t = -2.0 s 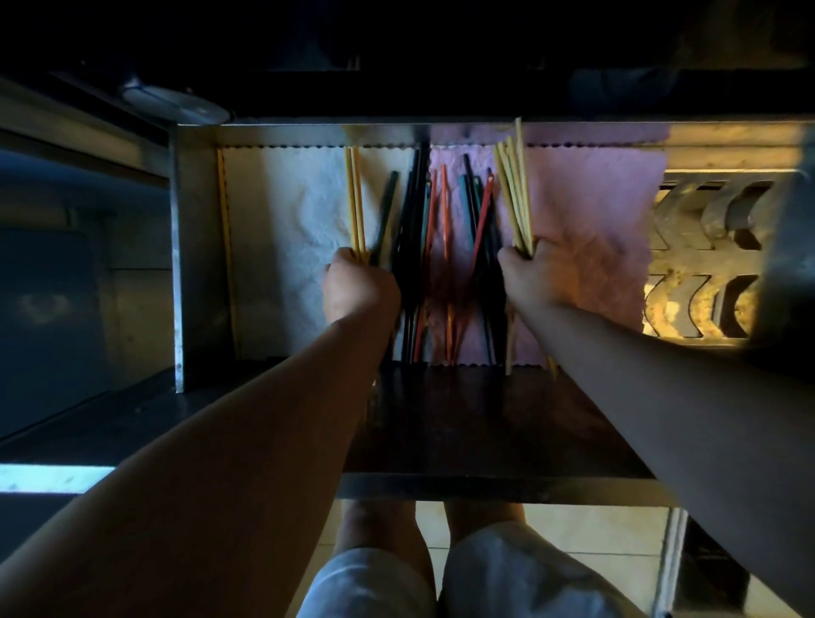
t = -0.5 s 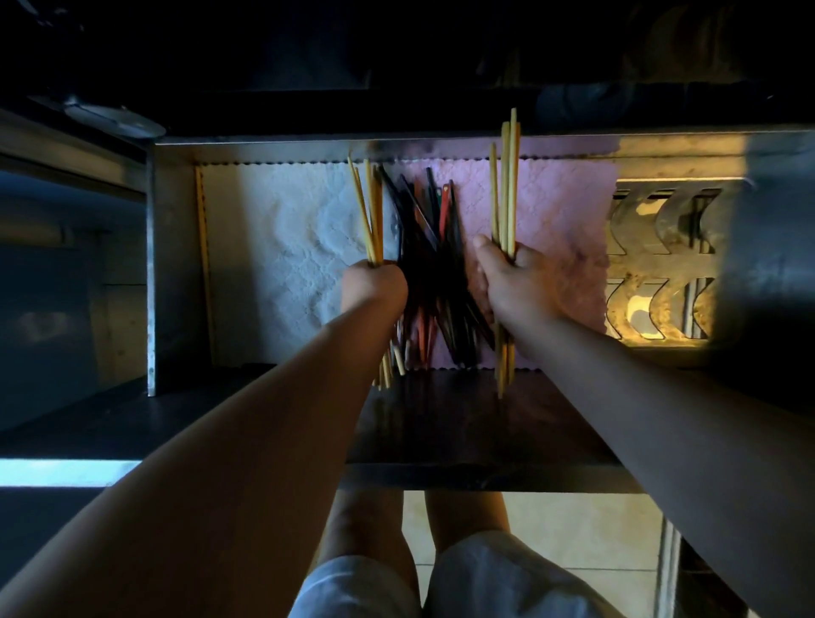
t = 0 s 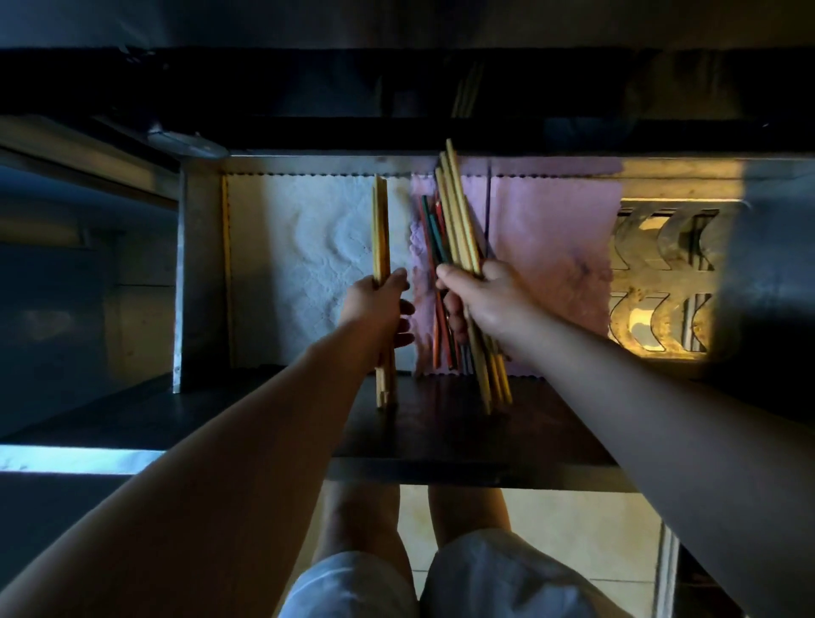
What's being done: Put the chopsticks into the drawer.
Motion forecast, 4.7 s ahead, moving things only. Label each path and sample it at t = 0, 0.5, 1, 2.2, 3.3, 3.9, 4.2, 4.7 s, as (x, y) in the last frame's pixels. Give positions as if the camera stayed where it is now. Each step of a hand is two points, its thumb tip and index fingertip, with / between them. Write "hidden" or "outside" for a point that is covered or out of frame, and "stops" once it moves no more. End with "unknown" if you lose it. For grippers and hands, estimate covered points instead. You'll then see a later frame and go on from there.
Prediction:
bundle of wooden chopsticks: (383, 293) (277, 290) (257, 281) (251, 270) stops
bundle of wooden chopsticks: (471, 278) (360, 296) (321, 281) (304, 270) (294, 270) stops
left hand: (400, 270)/(407, 291) (274, 284)/(289, 284) (249, 294)/(256, 271) (273, 333)/(261, 265) (275, 337)/(286, 265) (287, 336)/(297, 261) (321, 320)/(333, 261) (448, 298)/(440, 280)
right hand: (434, 263)/(440, 284) (327, 272)/(319, 292) (283, 278)/(287, 273) (303, 279)/(310, 257) (318, 283)/(321, 271) (305, 300)/(313, 283) (382, 295)/(378, 270) (485, 296)/(480, 277)

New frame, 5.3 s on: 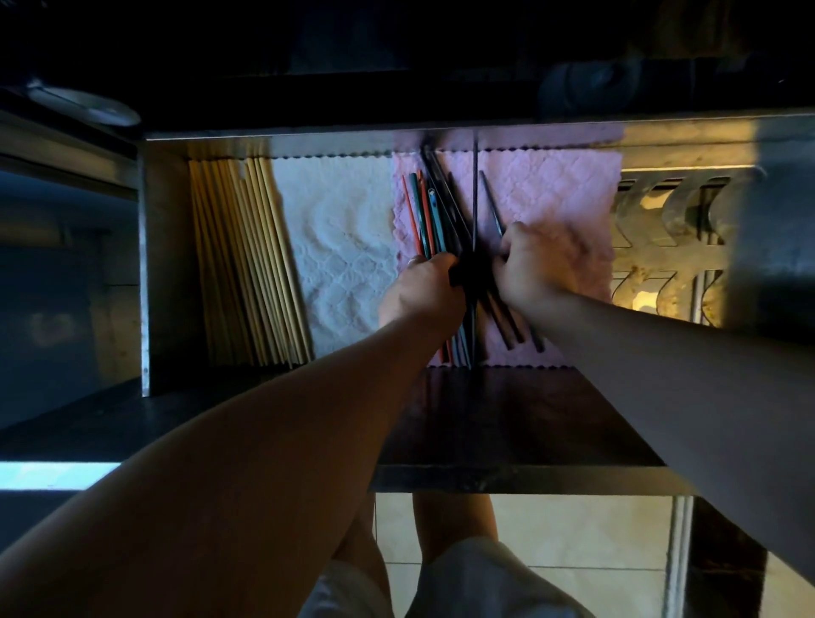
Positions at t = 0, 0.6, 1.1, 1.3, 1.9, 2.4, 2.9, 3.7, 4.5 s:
bunch of black chopsticks: (466, 251) (464, 251) (458, 251) (460, 250) (395, 265) (382, 268) (387, 271) (388, 272) (370, 272)
pair of black chopsticks: hidden hidden hidden hidden (482, 248) (471, 243) (471, 239) (467, 243) (462, 237)
left hand: (463, 279)/(460, 269) (474, 264)/(462, 273) (474, 250)/(458, 257) (469, 251)/(453, 258) (402, 267)/(409, 274) (389, 268)/(401, 270) (401, 271)/(405, 274) (416, 272)/(409, 278) (378, 270)/(387, 274)
right hand: (501, 254)/(504, 245) (496, 250)/(508, 245) (527, 231)/(524, 232) (529, 237)/(528, 234) (498, 259)/(496, 248) (466, 234)/(477, 229) (468, 236)/(469, 237) (449, 236)/(451, 241) (443, 239)/(456, 239)

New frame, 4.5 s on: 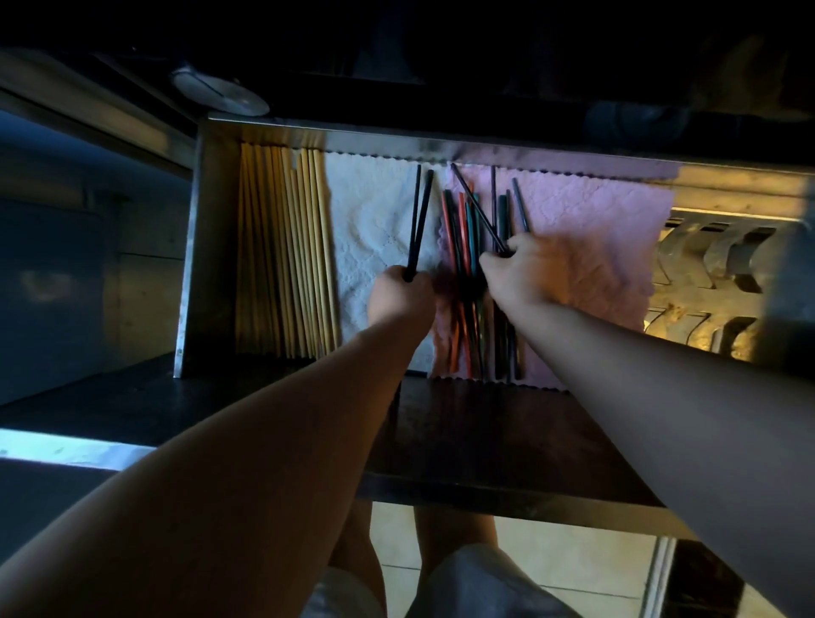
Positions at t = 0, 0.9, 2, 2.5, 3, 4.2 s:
bunch of black chopsticks: (410, 278) (329, 268) (342, 258) (337, 252) stops
pair of black chopsticks: (506, 255) (386, 261) (355, 260) (348, 252) stops
left hand: (420, 277)/(428, 282) (326, 273)/(337, 270) (319, 309)/(340, 243) (387, 302)/(398, 262) (477, 299)/(474, 280) (452, 281)/(444, 280)
right hand: (487, 254)/(499, 256) (365, 251)/(366, 265) (365, 267)/(358, 253) (452, 269)/(442, 257) (526, 287)/(515, 271) (541, 261)/(536, 257)

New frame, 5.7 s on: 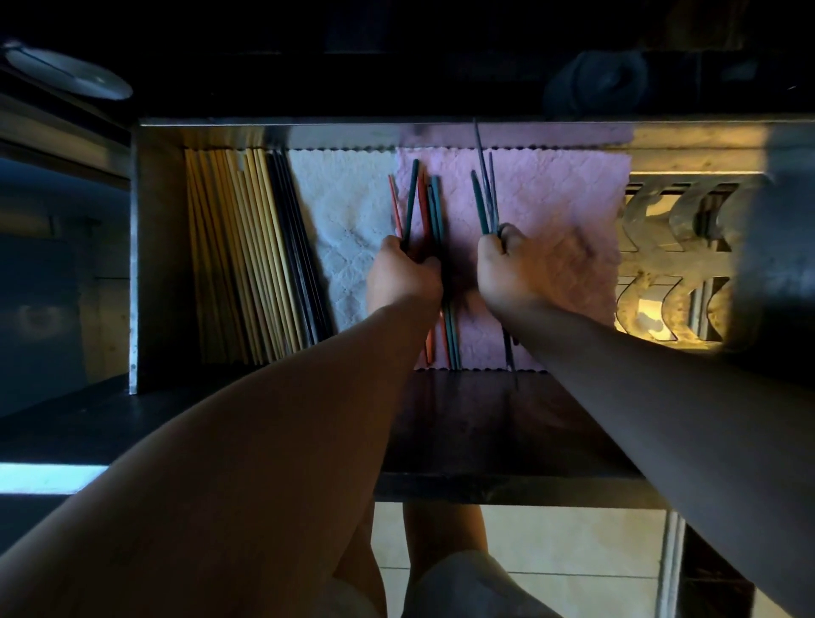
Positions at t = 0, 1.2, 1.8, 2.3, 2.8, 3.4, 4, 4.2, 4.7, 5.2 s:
pair of green chopsticks: (405, 251) (386, 259) (448, 260) (367, 252) (319, 270) (311, 257) (319, 263) stops
bunch of teal and blue-grey chopsticks: (495, 248) (482, 256) (524, 259) (460, 257) (381, 260) (363, 260) stops
left hand: (433, 258)/(415, 250) (392, 257)/(403, 262) (469, 261)/(445, 267) (368, 244)/(384, 253) (334, 287)/(330, 281) (313, 285)/(319, 243) (308, 322)/(333, 265) (302, 311)/(321, 257) (294, 323)/(324, 251) (287, 313)/(313, 258)
right hand: (497, 236)/(486, 243) (443, 244)/(459, 247) (496, 232)/(509, 266) (427, 223)/(430, 250) (354, 248)/(365, 261) (360, 267)/(365, 250) (341, 264)/(340, 251) (338, 255)/(345, 249) (326, 241)/(347, 243) (324, 239)/(343, 230)

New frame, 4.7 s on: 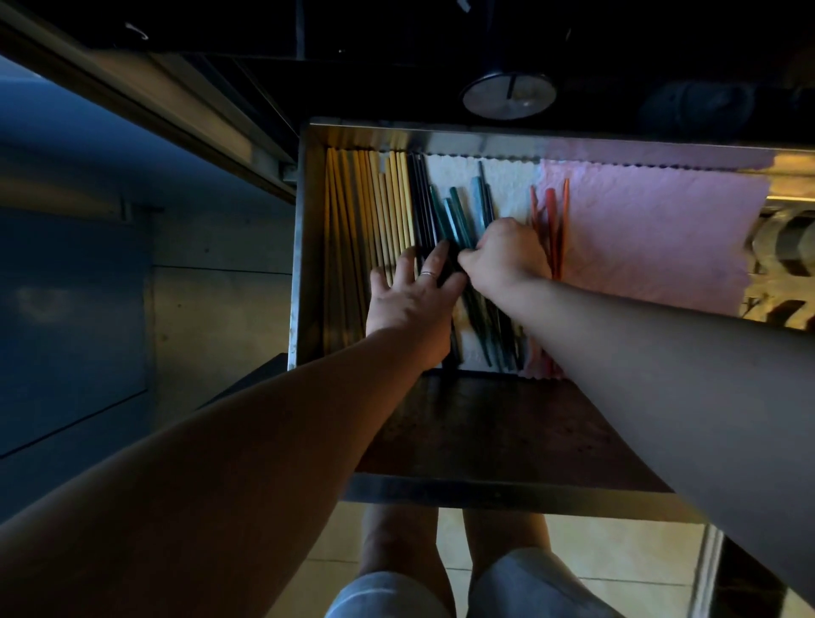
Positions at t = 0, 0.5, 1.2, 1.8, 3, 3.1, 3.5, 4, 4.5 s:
bunch of teal and blue-grey chopsticks: (488, 270) (486, 269) (489, 269) (486, 271) (470, 270) stops
left hand: (429, 328)/(464, 258) (421, 318)/(452, 264) (431, 322)/(468, 265) (434, 320)/(480, 263) (442, 316)/(477, 259) (451, 313)/(486, 256) (538, 317)/(556, 271) (564, 289)/(541, 276) (540, 289)/(526, 273)
right hand: (463, 248)/(479, 250) (461, 246)/(473, 238) (492, 255)/(484, 250) (486, 245)/(484, 248) (500, 249)/(490, 241) (516, 251)/(506, 240) (605, 267)/(592, 254) (571, 292)/(561, 289) (559, 291)/(560, 292)

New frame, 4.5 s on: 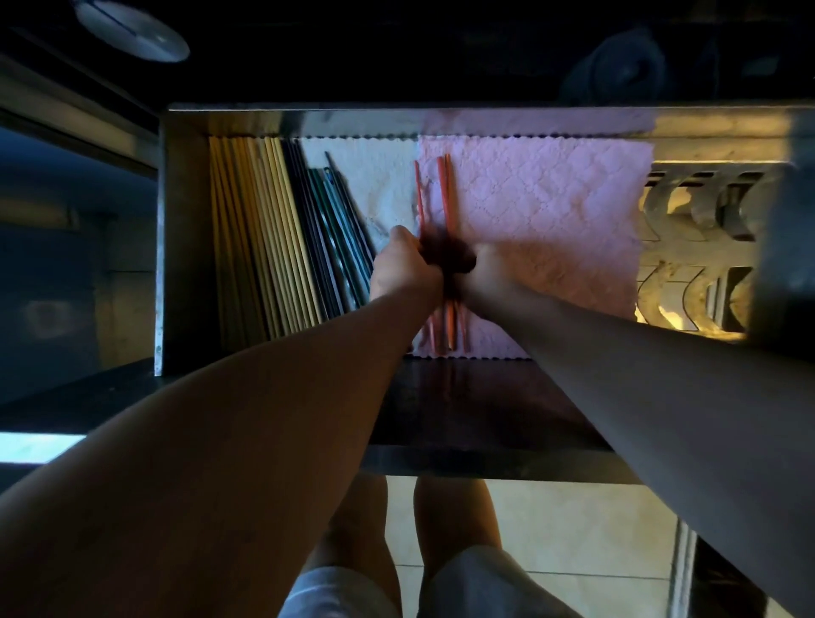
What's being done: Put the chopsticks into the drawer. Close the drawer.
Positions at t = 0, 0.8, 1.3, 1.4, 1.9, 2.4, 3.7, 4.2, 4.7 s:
red chopstick: (425, 255) (388, 264) (387, 261) (387, 261) (387, 261) (377, 262) stops
pair of red-orange chopsticks: (450, 252) (443, 249) (398, 249) (400, 249) (396, 253) (389, 254) (384, 259) stops
left hand: (426, 266)/(415, 250) (379, 269)/(375, 258) (351, 271)/(352, 266) (348, 273)/(348, 268) (352, 262)/(356, 256) (353, 263)/(380, 228) (353, 308)/(360, 246) (290, 439)/(290, 326) outside/(342, 487)
right hand: (446, 267)/(447, 267) (438, 272)/(443, 275) (401, 269)/(411, 276) (397, 267)/(402, 267) (410, 276)/(413, 282) (390, 268)/(403, 281) (394, 275)/(403, 262) (381, 420)/(430, 323) outside/(620, 511)

